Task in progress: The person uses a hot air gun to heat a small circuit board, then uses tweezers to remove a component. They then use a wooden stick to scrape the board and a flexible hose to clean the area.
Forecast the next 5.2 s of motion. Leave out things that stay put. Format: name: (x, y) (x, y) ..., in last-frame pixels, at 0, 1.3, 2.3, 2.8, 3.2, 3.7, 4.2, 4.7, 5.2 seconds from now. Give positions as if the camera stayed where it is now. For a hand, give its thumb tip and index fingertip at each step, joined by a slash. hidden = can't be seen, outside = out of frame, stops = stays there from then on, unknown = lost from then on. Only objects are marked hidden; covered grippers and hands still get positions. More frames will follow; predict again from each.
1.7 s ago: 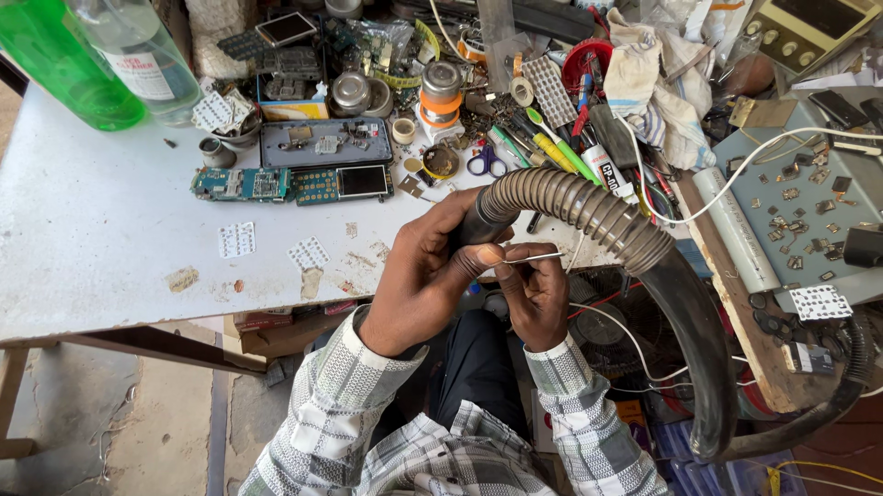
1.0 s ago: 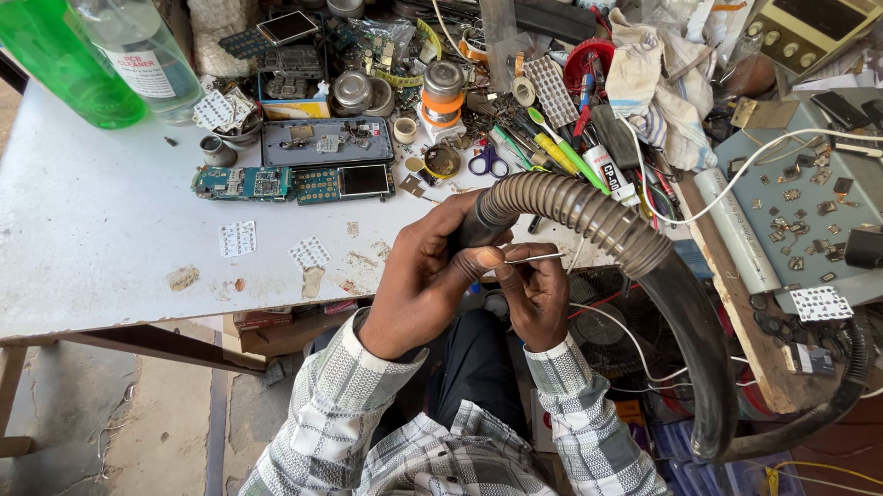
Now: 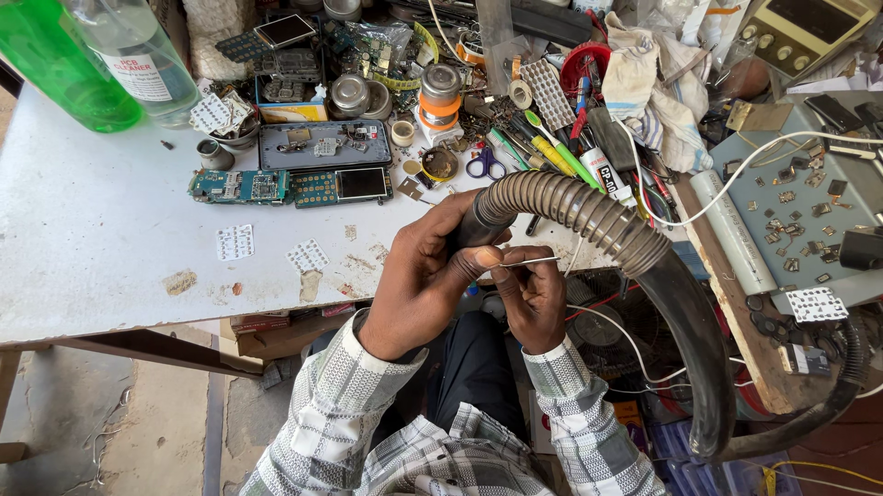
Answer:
black hot air gun with ribbed hose: (481, 214) (482, 206) (477, 216) (480, 213) (481, 214) (480, 212) (473, 271) (446, 291) (445, 294)
left hand: (501, 258)/(502, 199) (500, 248)/(500, 191) (495, 259)/(497, 202) (500, 254)/(502, 195) (498, 257)/(498, 197) (502, 257)/(501, 196) (493, 316)/(491, 252) (462, 332)/(465, 278) (466, 333)/(469, 280)

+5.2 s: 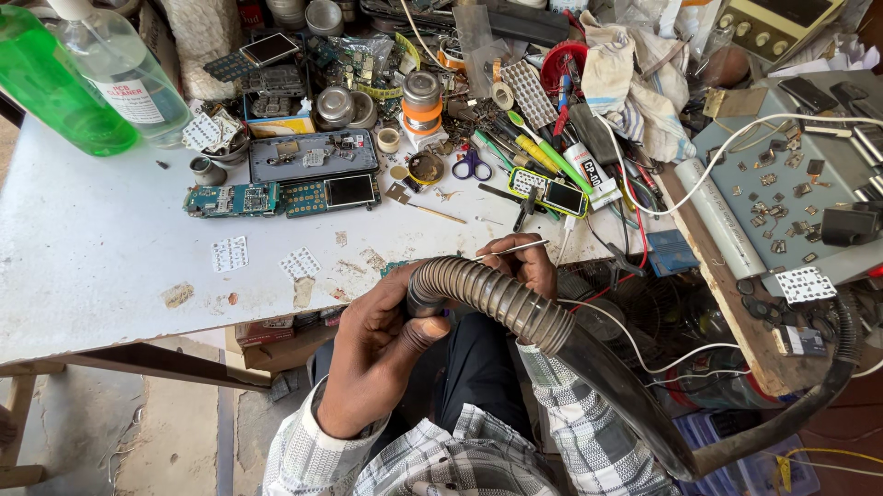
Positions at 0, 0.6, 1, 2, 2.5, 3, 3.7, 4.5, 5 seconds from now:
black hot air gun with ribbed hose: (426, 289) (426, 288) (423, 289) (509, 276) (689, 193) outside outside (856, 220) (849, 232)
metal tweezers: (502, 251) (500, 250) (500, 238) hidden hidden (462, 235) stops
left hand: (447, 326)/(449, 275) (448, 325)/(449, 274) (443, 326)/(444, 276) (499, 303)/(545, 239) (702, 266)/(839, 207) (874, 364)/outside (772, 460)/(818, 450) (554, 420)/(574, 411) (488, 370)/(497, 349)
right hand: (487, 265)/(501, 244) (481, 273)/(498, 245) (493, 243)/(502, 235) (486, 258)/(509, 222) (497, 248)/(518, 207) (833, 447)/outside outside (882, 300)/outside outside

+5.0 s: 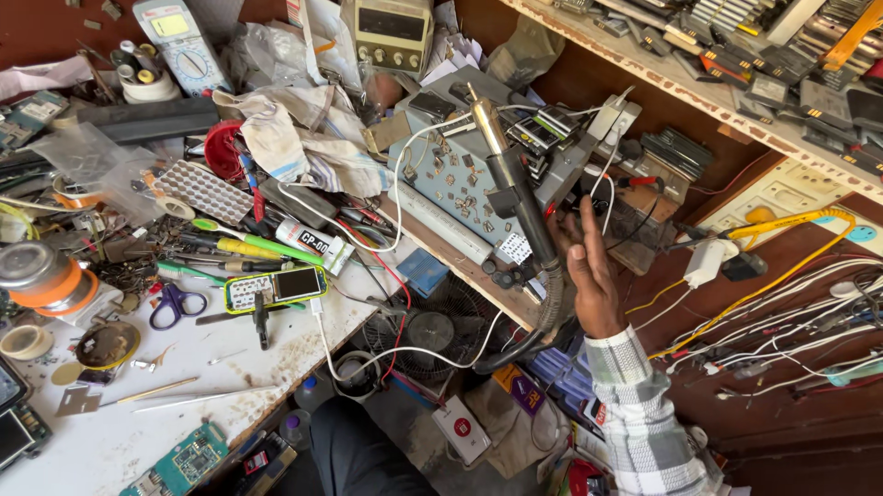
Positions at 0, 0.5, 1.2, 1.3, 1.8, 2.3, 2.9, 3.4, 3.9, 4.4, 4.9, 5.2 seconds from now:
small teal circuit board: (177, 467) (177, 467) (177, 467) (177, 467) (177, 467) (177, 467) (158, 489) outside outside stops
left hand: outside/(325, 472) outside outside outside outside outside outside outside outside outside outside outside
right hand: (577, 252)/(585, 207) (541, 295)/(560, 267) (197, 415)/(169, 397) (191, 418)/(164, 409) (200, 408)/(167, 416) (235, 451)/(236, 430) outside outside outside outside outside outside

